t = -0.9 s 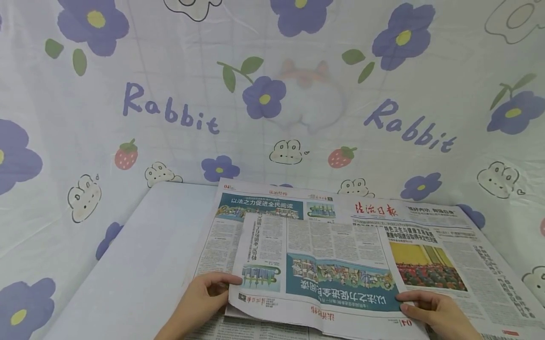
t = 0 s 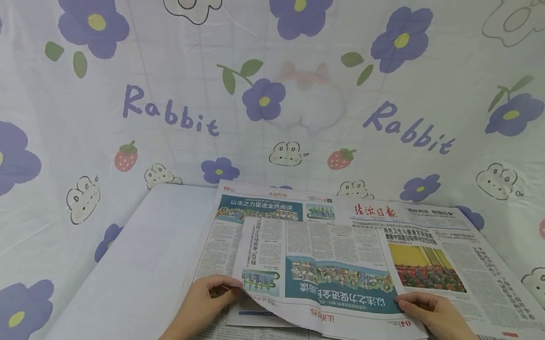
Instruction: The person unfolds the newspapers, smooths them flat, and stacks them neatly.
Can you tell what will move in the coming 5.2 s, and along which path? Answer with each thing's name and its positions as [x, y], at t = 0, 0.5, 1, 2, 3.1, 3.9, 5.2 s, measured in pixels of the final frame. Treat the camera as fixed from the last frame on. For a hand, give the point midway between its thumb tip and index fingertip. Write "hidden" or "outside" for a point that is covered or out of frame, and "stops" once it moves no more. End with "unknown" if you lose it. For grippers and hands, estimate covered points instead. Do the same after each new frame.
folded Chinese newspaper with red masthead: [319, 274] [318, 273] [314, 273] [312, 274] [316, 292] [313, 266] [303, 274]
left hand: [250, 277] [247, 273] [245, 269] [242, 267] [235, 263] [235, 212] [239, 243]
right hand: [388, 287] [388, 290] [387, 289] [387, 290] [407, 275] [408, 213] [376, 272]

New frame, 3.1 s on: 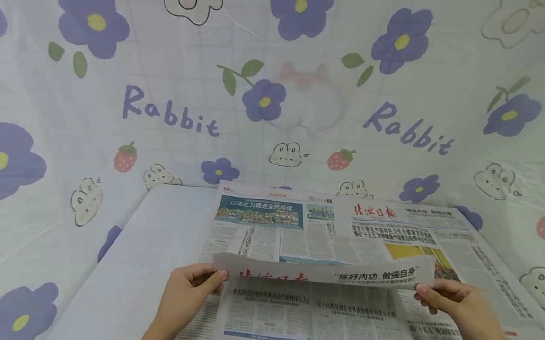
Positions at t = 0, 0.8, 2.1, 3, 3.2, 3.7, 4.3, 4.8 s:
folded Chinese newspaper with red masthead: [317, 293] [314, 266] [303, 275] [302, 277] [297, 278] [295, 279] [283, 280] [282, 280]
left hand: [237, 264] [236, 213] [239, 244] [326, 273] [355, 280] [369, 275] [354, 271] [344, 268]
right hand: [407, 275] [408, 213] [377, 272] [378, 274] [378, 273] [366, 277] [359, 275] [364, 274]

